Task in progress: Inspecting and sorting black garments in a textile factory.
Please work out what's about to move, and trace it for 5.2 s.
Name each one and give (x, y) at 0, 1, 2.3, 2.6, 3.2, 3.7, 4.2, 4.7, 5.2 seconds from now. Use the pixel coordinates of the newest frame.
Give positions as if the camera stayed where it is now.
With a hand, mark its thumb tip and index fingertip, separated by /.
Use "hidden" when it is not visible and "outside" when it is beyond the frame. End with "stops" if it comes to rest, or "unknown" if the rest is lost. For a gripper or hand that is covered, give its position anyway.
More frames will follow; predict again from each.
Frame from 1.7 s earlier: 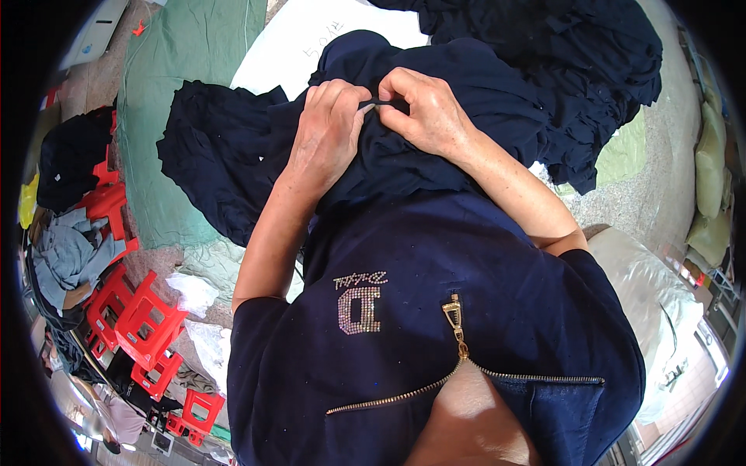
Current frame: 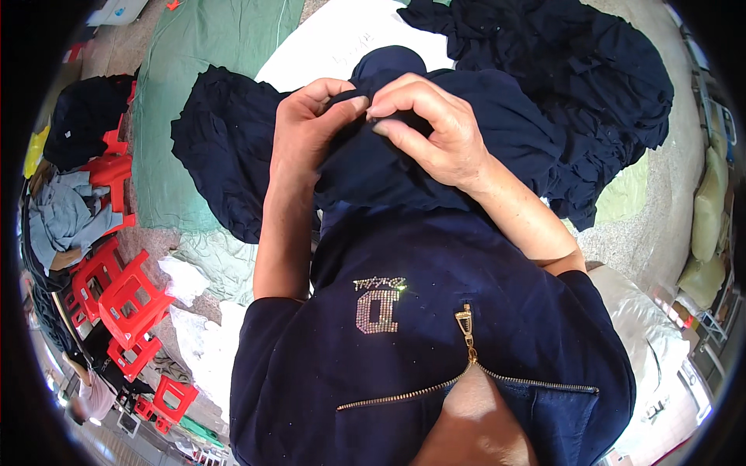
dark navy buttoned garment: (425, 146) (428, 149) (411, 148) (364, 169) (364, 169) (364, 169) (364, 169) hidden hidden
dark navy buttoned garment: hidden hidden hidden (579, 21) (443, 113) (438, 97) (485, 126) (421, 141) (427, 140)
left hand: (358, 101)/(358, 95) (376, 127)/(368, 109) (304, 134)/(310, 105) (307, 180)/(307, 151) (300, 51)/(315, 53) (290, 61)/(293, 48) (320, 185)/(333, 161) (352, 193)/(366, 193) (331, 126)/(331, 116)
right hand: (382, 130)/(375, 119) (388, 122)/(392, 114) unknown

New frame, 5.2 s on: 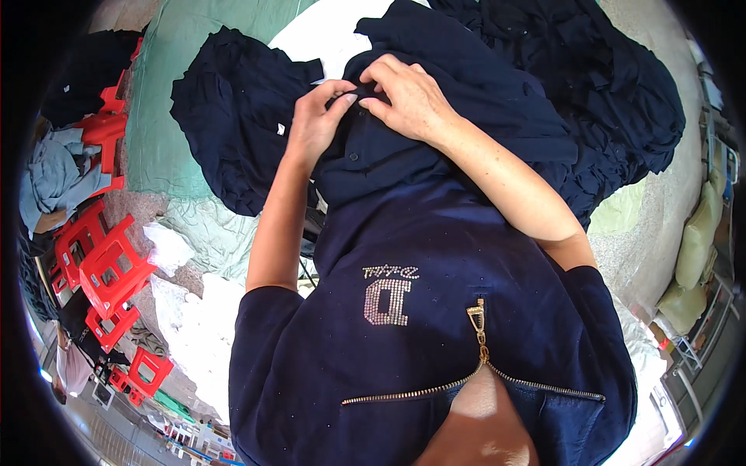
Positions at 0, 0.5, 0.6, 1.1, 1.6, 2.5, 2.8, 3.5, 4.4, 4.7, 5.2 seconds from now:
dark navy buttoned garment: (449, 128) (444, 142) (442, 142) (449, 135) (450, 131) (460, 132) (461, 127) (440, 132) (444, 136) (444, 137) (465, 119)
left hand: (352, 99)/(352, 89) (350, 98)/(357, 94) (345, 91)/(355, 87) (341, 93)/(352, 86) (360, 107)/(363, 108) (376, 119)/(372, 103) (380, 117)/(376, 104) (374, 108)/(375, 96) (365, 81)/(369, 78) (362, 77)/(367, 73) (379, 90)/(381, 90)
right hand: (368, 97)/(367, 84) (373, 109)/(374, 105) (380, 106)/(369, 89) (373, 129)/(363, 119) (381, 123)/(384, 119) (385, 121)/(392, 111) (394, 122)/(401, 113) (442, 75)/(433, 72) (399, 100)/(400, 101) (401, 102)/(398, 100) (396, 93)/(395, 86)

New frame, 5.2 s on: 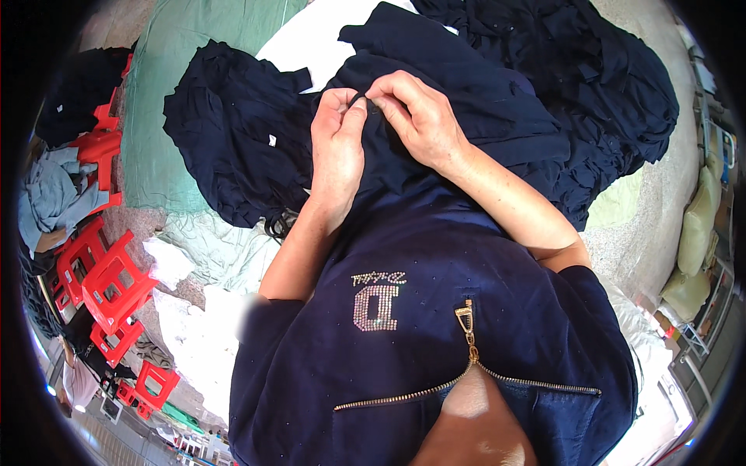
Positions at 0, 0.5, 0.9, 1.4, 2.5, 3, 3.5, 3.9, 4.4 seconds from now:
dark navy buttoned garment: (449, 122) (448, 126) (447, 129) (447, 126) (454, 130) (456, 129) (417, 142) (420, 150) (440, 124)
left hand: (361, 99)/(363, 99) (357, 106)/(360, 99) (359, 110)/(360, 103) (364, 123)/(369, 117) (373, 130)/(368, 117) (373, 119)/(373, 107) (346, 94)/(346, 89) (335, 97)/(339, 87) (356, 103)/(361, 98)
right hand: (377, 102)/(376, 95) (382, 127)/(377, 113) (387, 135)/(387, 132) (389, 131)/(387, 126) (385, 125)/(384, 112) (398, 120)/(397, 112) (408, 89)/(395, 75) (386, 127)/(382, 123) (385, 130)/(385, 125)

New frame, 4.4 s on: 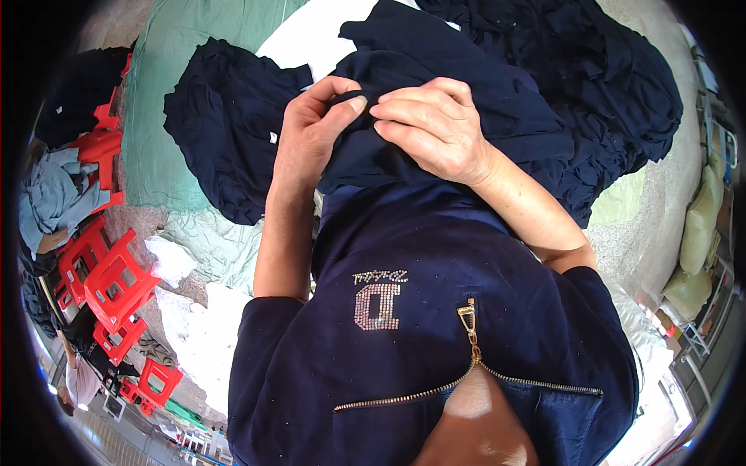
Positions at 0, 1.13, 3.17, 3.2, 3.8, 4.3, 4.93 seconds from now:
dark navy buttoned garment: (443, 122) (449, 122) (447, 122) (448, 123) (427, 134) (257, 207) (484, 107)
left hand: (358, 100)/(362, 95) (359, 127)/(357, 111) (348, 114)/(349, 90) (352, 125)/(352, 98) (342, 156)/(345, 100) (64, 197)/(62, 157) (341, 176)/(357, 154)
right hand: (387, 128)/(387, 123) (385, 122)/(387, 114) (567, 106)/(570, 81) (547, 117)/(553, 84) (488, 113)/(472, 73) (488, 260)/(435, 219) (605, 157)/(595, 128)

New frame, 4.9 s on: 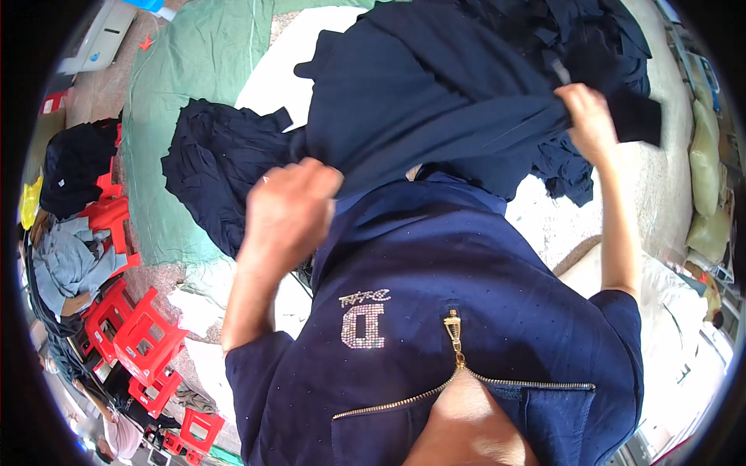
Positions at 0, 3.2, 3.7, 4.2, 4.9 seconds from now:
dark navy buttoned garment: hidden (432, 106) (430, 138) (435, 133) (445, 156)
left hand: (321, 204)/(328, 181) (332, 125)/(333, 116) (298, 200)/(305, 187) (382, 114)/(384, 110) (412, 97)/(415, 87)
right hand: (579, 118)/(559, 91) (518, 133)/(522, 116) (559, 72)/(560, 61) (472, 120)/(468, 109) (430, 106)/(432, 90)

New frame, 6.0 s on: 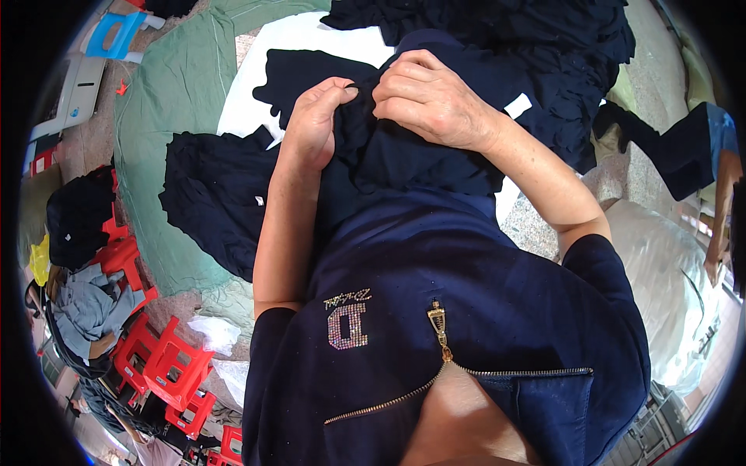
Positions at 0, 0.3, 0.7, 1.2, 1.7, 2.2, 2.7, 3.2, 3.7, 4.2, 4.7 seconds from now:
dark navy buttoned garment: (414, 151) (415, 150) (409, 152) (409, 153) (407, 156) (413, 160) (412, 162) (411, 152) (391, 142) (384, 159) (380, 156)
left hand: (349, 90)/(357, 87) (353, 83)/(359, 79) (364, 82)/(371, 79) (367, 107)/(373, 104) (372, 118)/(373, 105) (372, 115)/(375, 100) (376, 117)/(376, 103) (372, 111)/(380, 96) (334, 99)/(328, 92) (307, 118)/(309, 114) (316, 110)/(318, 101)
right hand: (385, 115)/(381, 110) (399, 97)/(389, 98) (395, 105)/(387, 105) (395, 111)/(390, 110) (394, 112)/(391, 110) (398, 111)/(397, 104) (398, 112)/(398, 104) (401, 110)/(405, 100) (403, 85)/(388, 77) (360, 121)/(353, 120) (372, 122)/(373, 124)

